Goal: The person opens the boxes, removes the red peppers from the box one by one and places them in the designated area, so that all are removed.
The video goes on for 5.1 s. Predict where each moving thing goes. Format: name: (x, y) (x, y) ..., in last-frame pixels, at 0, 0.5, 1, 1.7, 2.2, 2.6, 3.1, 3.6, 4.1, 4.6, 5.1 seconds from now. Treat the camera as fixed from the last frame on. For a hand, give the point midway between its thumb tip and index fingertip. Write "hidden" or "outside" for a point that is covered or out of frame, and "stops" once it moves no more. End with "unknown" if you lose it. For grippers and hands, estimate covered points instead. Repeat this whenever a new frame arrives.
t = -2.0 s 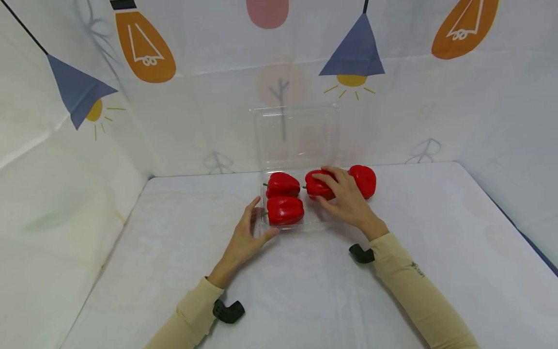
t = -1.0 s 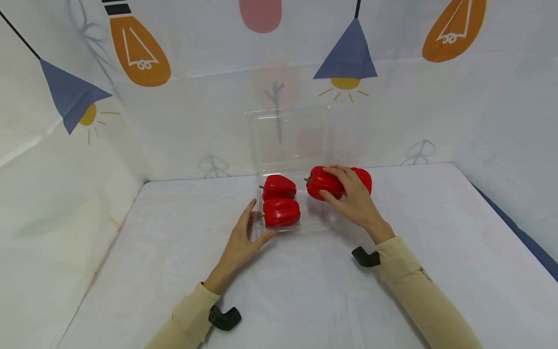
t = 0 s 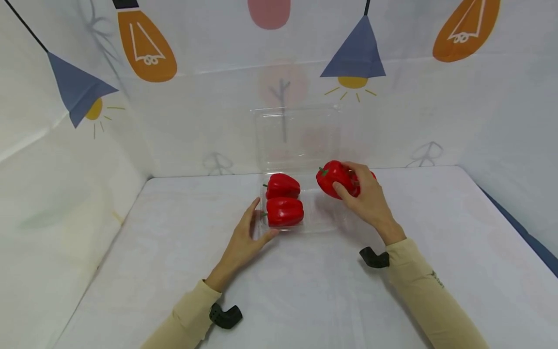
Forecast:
red bell pepper: (336, 179) (345, 175) (351, 171) (361, 169) (369, 168) (376, 168) (383, 168) (389, 167) (395, 171) (395, 177) (392, 182)
right hand: (341, 176) (353, 168) (362, 163) (375, 161) (384, 159) (392, 158) (401, 158) (408, 157) (414, 160) (413, 167) (412, 171)

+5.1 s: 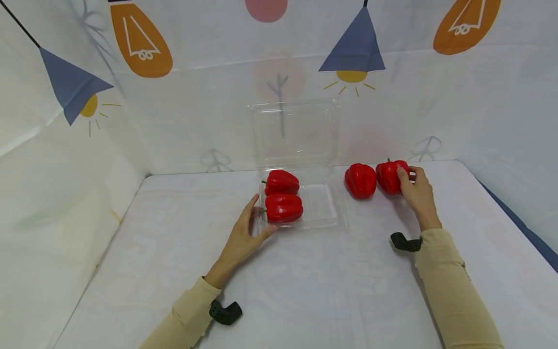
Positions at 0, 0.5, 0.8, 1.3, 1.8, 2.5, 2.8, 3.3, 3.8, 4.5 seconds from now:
right hand: (412, 167) (410, 169) (409, 170) (408, 171) (417, 165) (405, 157) (394, 159) (375, 165) (353, 174) (327, 187)

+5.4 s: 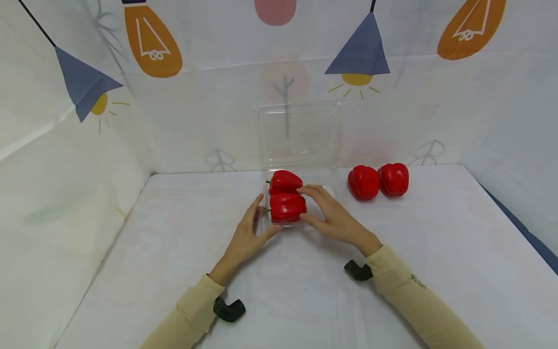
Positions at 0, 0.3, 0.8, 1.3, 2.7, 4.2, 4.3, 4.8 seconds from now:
red bell pepper: (288, 207) (288, 207) (288, 207) (288, 208) (291, 204) (306, 196) (308, 195) (320, 192)
right hand: (300, 206) (294, 208) (290, 211) (291, 211) (297, 202) (313, 197) (315, 197) (327, 195)

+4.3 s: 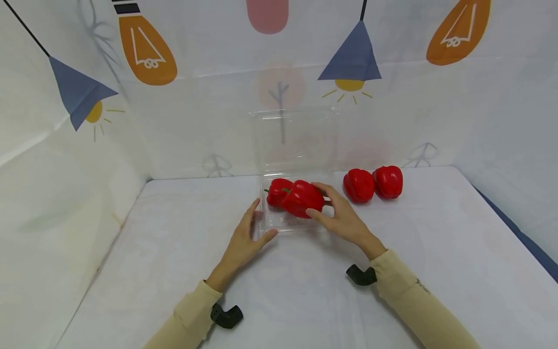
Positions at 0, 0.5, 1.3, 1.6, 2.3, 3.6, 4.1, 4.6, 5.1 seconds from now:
red bell pepper: (303, 199) (316, 196) (327, 198) (333, 197) (348, 198) (364, 199) (368, 203) (369, 209) (369, 212)
right hand: (310, 200) (322, 198) (337, 200) (343, 199) (356, 197) (372, 198) (377, 200) (377, 204) (378, 207)

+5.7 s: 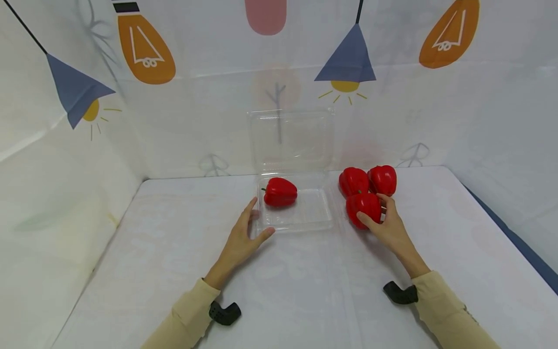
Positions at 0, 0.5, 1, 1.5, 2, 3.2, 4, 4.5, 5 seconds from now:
right hand: (373, 205) (372, 205) (370, 205) (370, 206) (370, 206) (370, 201) (349, 203) (330, 202) (312, 203)

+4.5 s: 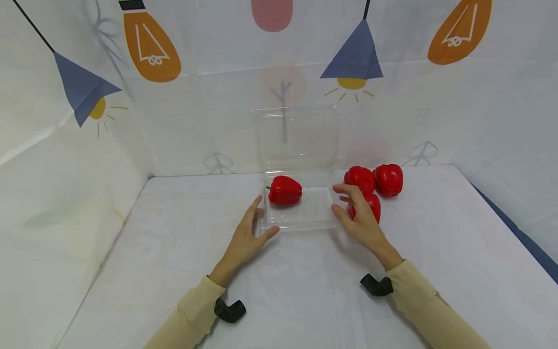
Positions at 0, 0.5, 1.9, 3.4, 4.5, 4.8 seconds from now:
red bell pepper: (285, 191) (285, 191) (284, 191) (289, 198) (297, 196) (300, 197)
right hand: (336, 201) (317, 202) (282, 192) (281, 198) (293, 196) (297, 195)

